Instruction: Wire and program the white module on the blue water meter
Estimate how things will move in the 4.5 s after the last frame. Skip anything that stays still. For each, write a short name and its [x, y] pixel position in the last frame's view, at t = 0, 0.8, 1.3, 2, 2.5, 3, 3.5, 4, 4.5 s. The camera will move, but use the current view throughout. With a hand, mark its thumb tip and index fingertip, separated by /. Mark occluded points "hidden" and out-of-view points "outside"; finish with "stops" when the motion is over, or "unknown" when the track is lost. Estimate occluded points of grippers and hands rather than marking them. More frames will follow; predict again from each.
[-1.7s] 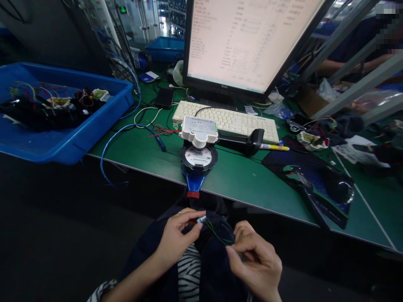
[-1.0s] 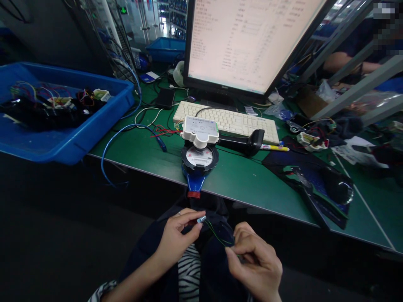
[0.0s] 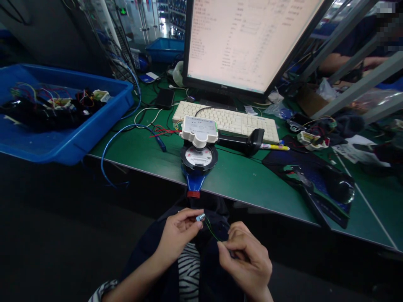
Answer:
small light-blue capacitor with green wire: [201, 218] [201, 222] [206, 228] [209, 231] [208, 234] [212, 237] [213, 235] [227, 229] [226, 224]
left hand: [203, 225]/[204, 213] [204, 229]/[198, 215] [201, 232]/[206, 224] [204, 235]/[210, 227] [203, 234]/[211, 226] [207, 238]/[215, 230] [205, 241]/[213, 234] [187, 215]/[190, 216] [166, 203]/[168, 203]
right hand: [220, 241]/[225, 253] [229, 237]/[234, 248] [227, 223]/[225, 226] [221, 232]/[219, 236] [221, 234]/[219, 240] [219, 236]/[217, 229] [211, 240]/[212, 233] [225, 232]/[228, 226] [224, 226]/[226, 220]

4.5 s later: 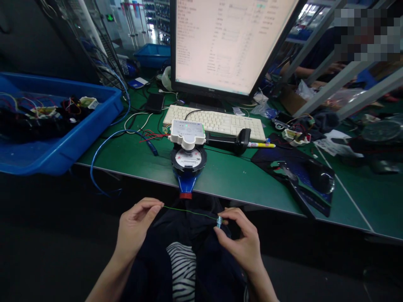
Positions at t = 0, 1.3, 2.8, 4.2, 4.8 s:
small light-blue capacitor with green wire: [219, 221] [201, 224] [184, 217] [190, 212] [190, 213]
left hand: [159, 205]/[160, 206] [195, 233]/[200, 217] [185, 219]/[185, 211] [187, 216]/[190, 214] [189, 216]/[190, 214]
right hand: [217, 224]/[218, 217] [200, 229]/[200, 218] [211, 236]/[209, 236] [201, 231]/[207, 245] [199, 229]/[203, 241]

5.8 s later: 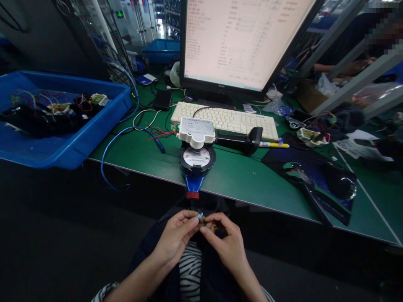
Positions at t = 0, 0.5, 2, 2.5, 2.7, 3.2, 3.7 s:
small light-blue capacitor with green wire: [200, 216] [204, 224] stops
left hand: [199, 220]/[197, 216] [205, 227]/[202, 224] [207, 231]/[206, 222] [204, 235]/[206, 222] [203, 234]/[206, 221] [201, 232]/[200, 217] [202, 234]/[205, 223]
right hand: [203, 226]/[205, 226] [213, 222]/[209, 217] [225, 205]/[224, 207] [227, 208]/[224, 209] [227, 207]/[225, 209] [222, 208]/[220, 209] [216, 212]/[212, 212]

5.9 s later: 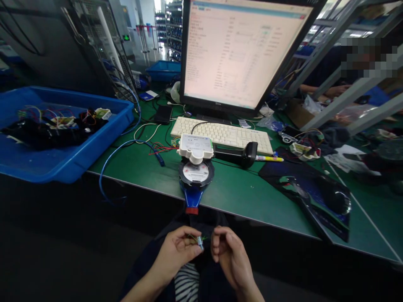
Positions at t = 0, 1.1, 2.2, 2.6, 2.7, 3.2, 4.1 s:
small light-blue capacitor with green wire: [200, 242] [203, 255] [202, 254] [203, 256] stops
left hand: [202, 252]/[200, 238] [202, 264]/[202, 249] [200, 264]/[201, 249] [202, 265]/[203, 250] [201, 266]/[202, 251] [205, 267]/[207, 253] [204, 266]/[205, 250]
right hand: [224, 233]/[214, 233] [218, 256]/[225, 269] [221, 256]/[225, 268] [222, 257]/[227, 270] [221, 257]/[227, 270] [214, 256]/[218, 265] [212, 253]/[215, 264]

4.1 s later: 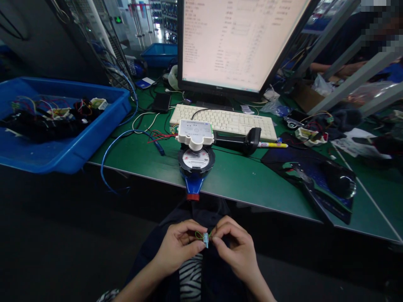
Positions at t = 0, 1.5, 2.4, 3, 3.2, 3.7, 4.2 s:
left hand: [205, 248]/[206, 234] [204, 244]/[199, 243] [202, 240]/[204, 239] [200, 239]/[205, 226] [206, 242]/[208, 225] [210, 247]/[208, 231] [210, 248]/[208, 234]

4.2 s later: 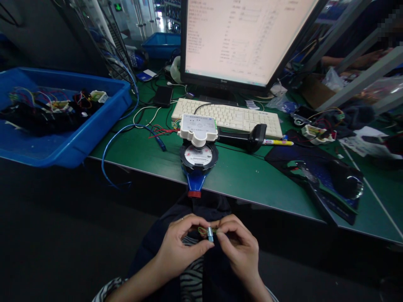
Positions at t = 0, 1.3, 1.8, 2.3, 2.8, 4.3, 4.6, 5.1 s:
left hand: [211, 244]/[209, 230] [210, 250]/[213, 234] [205, 238]/[214, 234] [206, 238]/[212, 237] [205, 237]/[212, 237] [206, 242]/[206, 228] [208, 238]/[209, 216] [210, 241]/[203, 225]
right hand: [218, 231]/[219, 237] [222, 234]/[224, 243] [221, 235]/[223, 242] [221, 239]/[223, 247] [219, 245]/[220, 254] [216, 237]/[214, 237] [216, 227]/[208, 224] [211, 223]/[210, 228]

